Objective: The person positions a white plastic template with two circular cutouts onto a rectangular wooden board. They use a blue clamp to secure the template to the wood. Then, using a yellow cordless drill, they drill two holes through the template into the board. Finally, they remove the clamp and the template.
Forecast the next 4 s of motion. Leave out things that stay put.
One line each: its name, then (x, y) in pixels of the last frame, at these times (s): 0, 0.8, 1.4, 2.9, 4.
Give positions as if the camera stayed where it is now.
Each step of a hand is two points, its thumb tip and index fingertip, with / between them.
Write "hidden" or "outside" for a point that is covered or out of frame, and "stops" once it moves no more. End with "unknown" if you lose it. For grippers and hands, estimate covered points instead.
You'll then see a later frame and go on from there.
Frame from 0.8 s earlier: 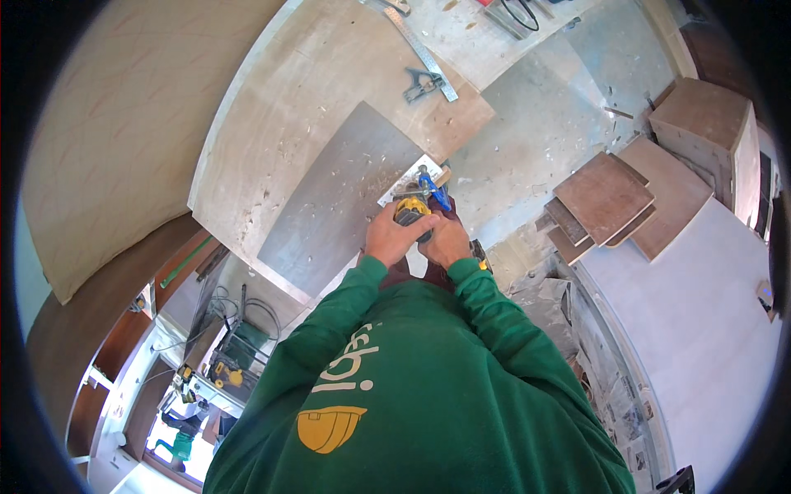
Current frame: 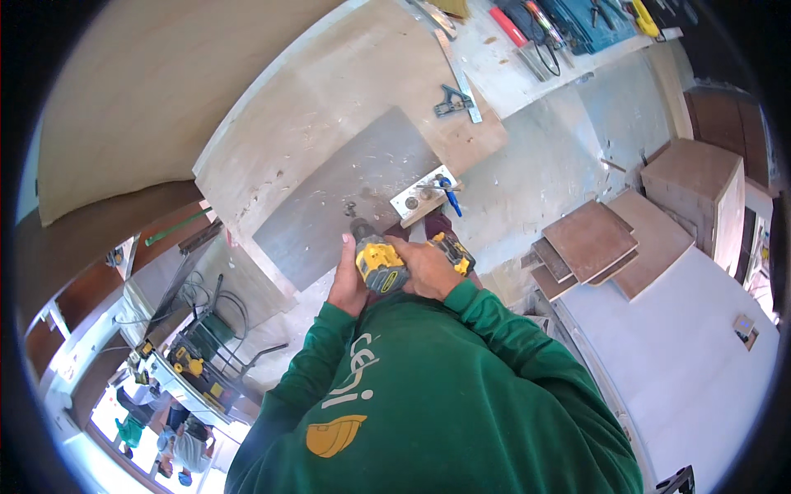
yellow cordless drill: (386, 261) (286, 143) (305, 99) (312, 110) (312, 110)
white template with two circular cutouts: (423, 195) (423, 195) (423, 195) (421, 195) (451, 195)
blue clamp: (449, 195) (449, 195) (449, 195) (446, 200) (465, 189)
left hand: (344, 235)/(378, 238) (303, 121)/(307, 126) (310, 85)/(309, 105) (423, 181)/(428, 178) (460, 178)/(462, 173)
right hand: (401, 280)/(388, 235) (425, 247)/(422, 216) (483, 186)/(477, 164) (450, 180)/(440, 188) (476, 174)/(475, 181)

